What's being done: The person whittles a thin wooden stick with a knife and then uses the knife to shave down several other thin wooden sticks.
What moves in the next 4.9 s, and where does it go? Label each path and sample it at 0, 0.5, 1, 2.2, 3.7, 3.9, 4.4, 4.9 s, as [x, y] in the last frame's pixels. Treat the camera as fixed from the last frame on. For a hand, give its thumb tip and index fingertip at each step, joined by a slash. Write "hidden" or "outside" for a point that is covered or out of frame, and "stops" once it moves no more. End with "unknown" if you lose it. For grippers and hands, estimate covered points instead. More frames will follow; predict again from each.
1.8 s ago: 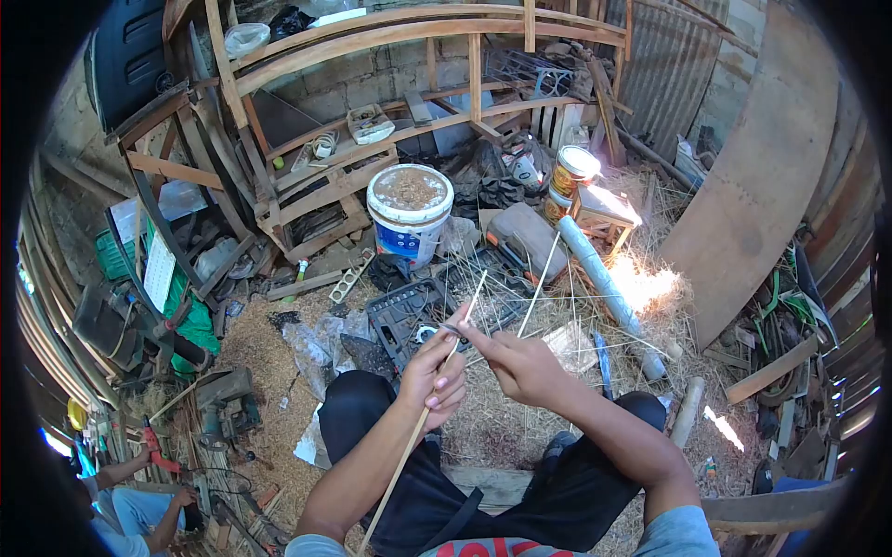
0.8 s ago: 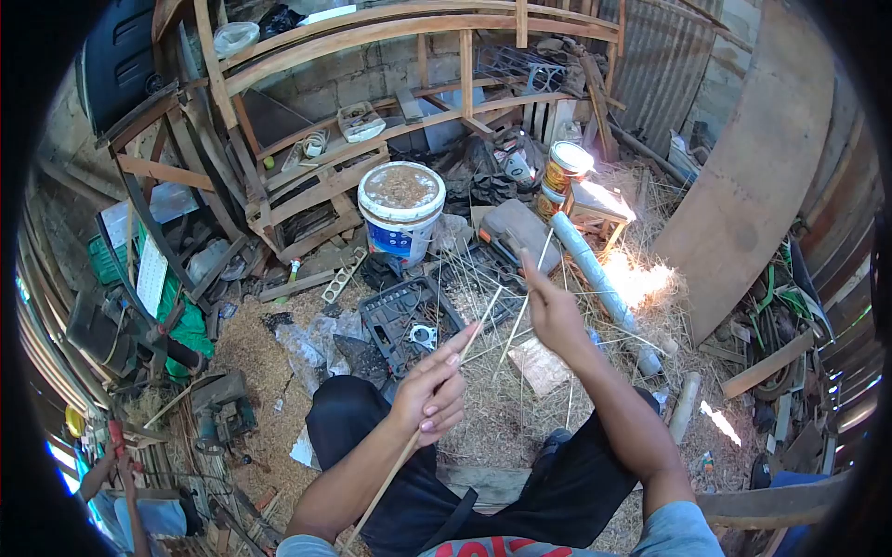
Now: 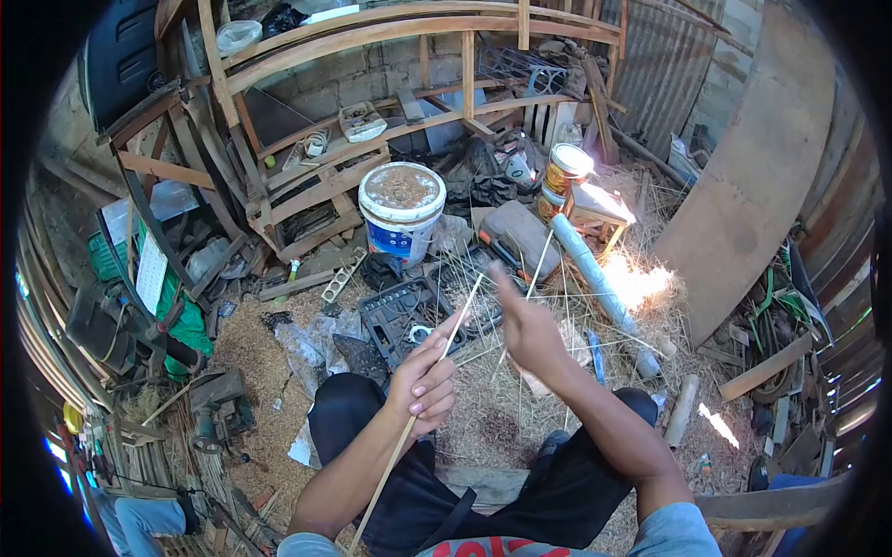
thin wooden stick: [414, 415] [416, 413] [431, 229] [553, 246] [523, 213] [519, 217] [509, 222] [536, 233]
small knife with dark handle: [502, 283] [523, 303] [512, 318] [570, 238] [509, 270] [516, 259] [511, 257] [545, 246]
left hand: [439, 350]/[462, 318] [433, 327]/[456, 318] [431, 201]/[440, 194] [490, 325]/[512, 308] [487, 291]/[500, 261] [489, 298]/[501, 266] [481, 306]/[489, 272] [489, 304]/[509, 291]
right hand: [511, 307]/[505, 263] [502, 308]/[512, 315] [495, 293]/[486, 301] [559, 235]/[567, 215] [519, 298]/[506, 259] [522, 289]/[513, 250] [520, 285]/[508, 246] [548, 270]/[542, 232]

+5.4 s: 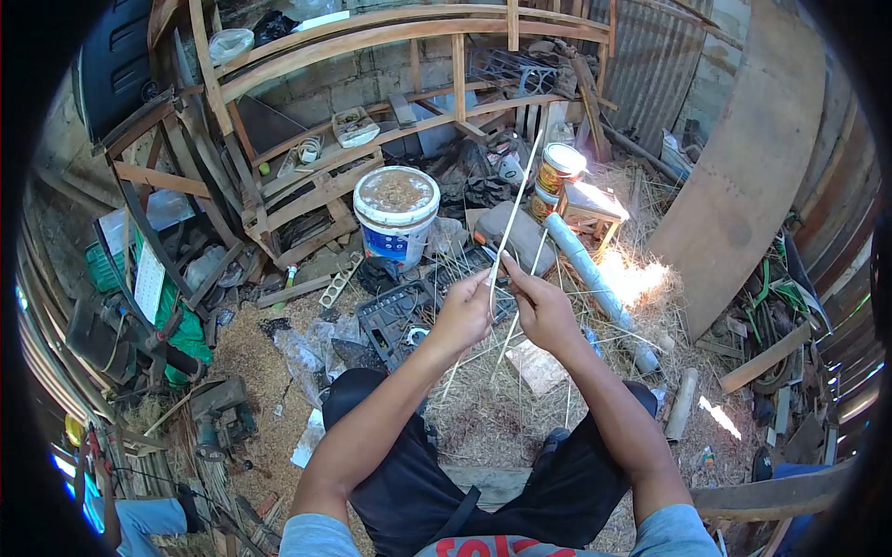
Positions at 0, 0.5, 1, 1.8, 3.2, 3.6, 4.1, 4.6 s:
thin wooden stick: [496, 260] [499, 282] [513, 315] [506, 281] [540, 246] [478, 218] [486, 213] [493, 237]
small knife with dark handle: [507, 265] [520, 254] [569, 237] [583, 246] [554, 252] [457, 308] [463, 301] [481, 282]
left hand: [491, 279]/[507, 273] [495, 303]/[512, 301] [498, 342]/[515, 344] [483, 320]/[508, 318] [496, 340]/[517, 317] [447, 310]/[466, 286] [448, 314]/[456, 305] [453, 326]/[470, 298]
right hand: [521, 293]/[507, 256] [528, 276]/[519, 243] [567, 249]/[566, 226] [581, 236]/[574, 231] [551, 244]/[539, 242] [484, 331]/[455, 298] [482, 320]/[457, 290] [500, 299]/[478, 270]

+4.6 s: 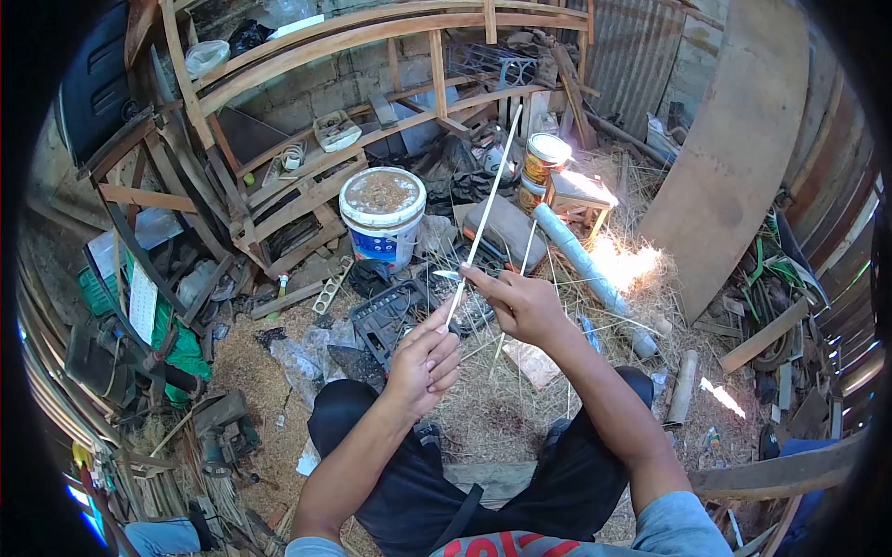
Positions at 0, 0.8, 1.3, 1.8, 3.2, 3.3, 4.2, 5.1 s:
thin wooden stick: [478, 234] [490, 295] [464, 335] [480, 359] [575, 268] [571, 263] [484, 209] [500, 302]
small knife with dark handle: [470, 280] [526, 233] [483, 279] [556, 231] [607, 241] [601, 237] [450, 299] [574, 213]
left hand: [443, 328]/[460, 297] [430, 407]/[455, 385] [467, 313]/[488, 321] [489, 339]/[505, 349] [505, 361]/[529, 348] [502, 357]/[526, 341] [437, 317]/[454, 288] [402, 402]/[432, 377]
right hand: [491, 297]/[465, 268] [533, 254]/[522, 224] [506, 295]/[481, 266] [557, 240]/[551, 222] [601, 218]/[589, 221] [597, 215]/[582, 220] [476, 321]/[445, 291] [583, 231]/[577, 204]

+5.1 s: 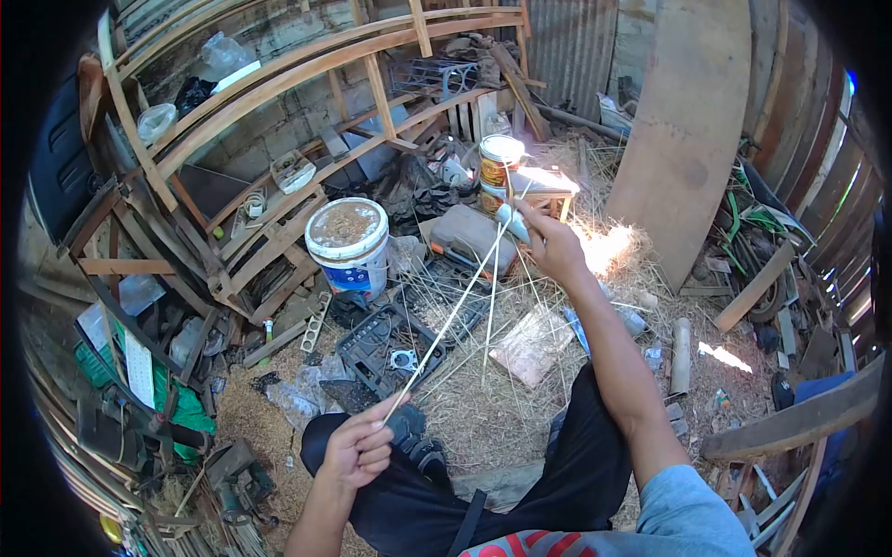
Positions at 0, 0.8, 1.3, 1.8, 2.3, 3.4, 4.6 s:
thin wooden stick: [453, 315] [414, 217] [433, 230] [436, 277] [456, 312] [431, 218] [416, 237]
small knife with dark handle: [517, 212] [415, 304] [410, 320] [449, 263] [543, 198] [416, 309] [400, 331]
left hand: [376, 425]/[402, 397] [386, 323]/[399, 290] [397, 334]/[398, 320] [406, 353]/[423, 318] [391, 401]/[416, 372] [400, 323]/[415, 292] [388, 341]/[400, 306]
right hand: [530, 228]/[518, 202] [441, 317]/[411, 290] [438, 339]/[400, 313] [470, 284]/[444, 253] [550, 213]/[542, 188] [448, 328]/[408, 301] [431, 348]/[390, 326]

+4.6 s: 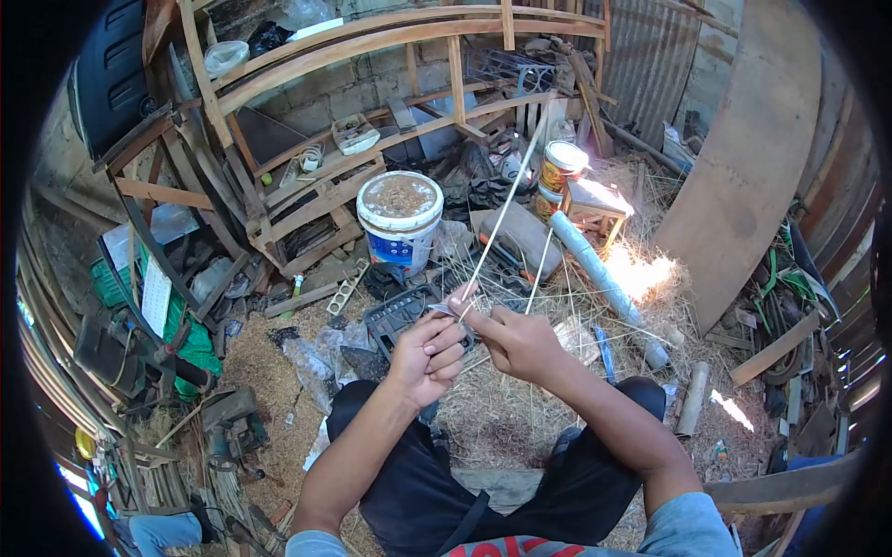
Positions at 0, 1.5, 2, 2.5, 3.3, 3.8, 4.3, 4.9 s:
thin wooden stick: [499, 223] [526, 212] [622, 87] hidden hidden outside outside [501, 202]
small knife with dark handle: [461, 313] [551, 267] [603, 162] hidden hidden [640, 67] [669, 127] [554, 286]
left hand: [449, 320]/[467, 288] [490, 282]/[504, 267] [606, 124]/[610, 132] unknown
right hand: [486, 336]/[455, 306] [549, 276]/[549, 252] [631, 205]/[609, 144] unknown

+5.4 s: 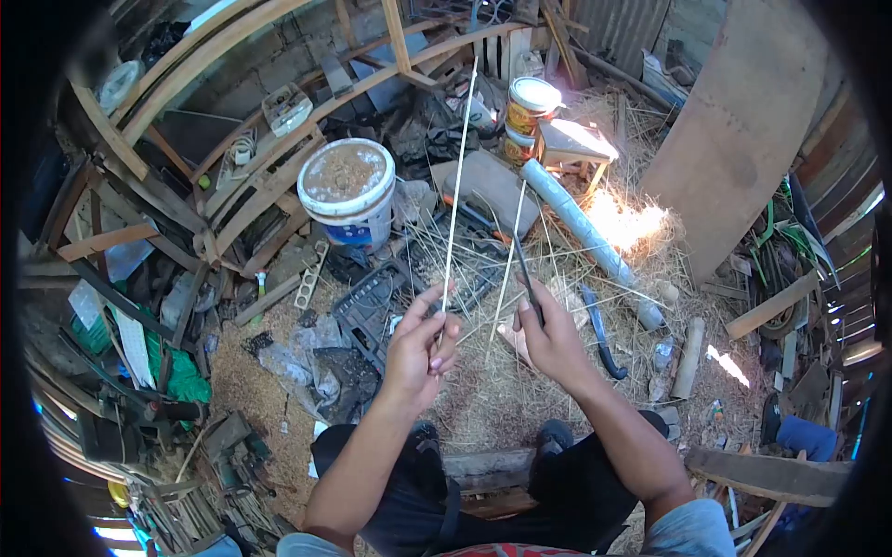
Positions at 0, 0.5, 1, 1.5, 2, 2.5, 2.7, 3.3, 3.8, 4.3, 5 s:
thin wooden stick: [456, 202] [515, 214] [545, 252] [581, 254] [584, 269] [632, 311] [648, 336] [555, 325] [579, 270] [581, 270] [638, 325]
small knife with dark handle: [527, 278] [465, 360] [474, 410] [496, 417] [537, 368] [684, 270] [739, 254] [781, 306] [467, 428] [494, 408] [756, 273]
left hand: [440, 313]/[449, 285] [457, 364]/[475, 310] [465, 421]/[491, 368] [484, 436]/[513, 382] [483, 436]/[513, 387] [489, 453]/[523, 414] [483, 462]/[521, 430] [432, 439]/[471, 400] [460, 433]/[498, 386] [461, 438]/[497, 394] [465, 463]/[508, 432]
right hand: [524, 301]/[519, 279] [512, 396]/[469, 354] [530, 441]/[473, 416] [546, 440]/[498, 421] [574, 398]/[551, 365] [683, 311]/[693, 264] [732, 298]/[743, 259] [780, 306]/[792, 294] [514, 453]/[478, 430] [532, 434]/[497, 410] [747, 291]/[761, 260]

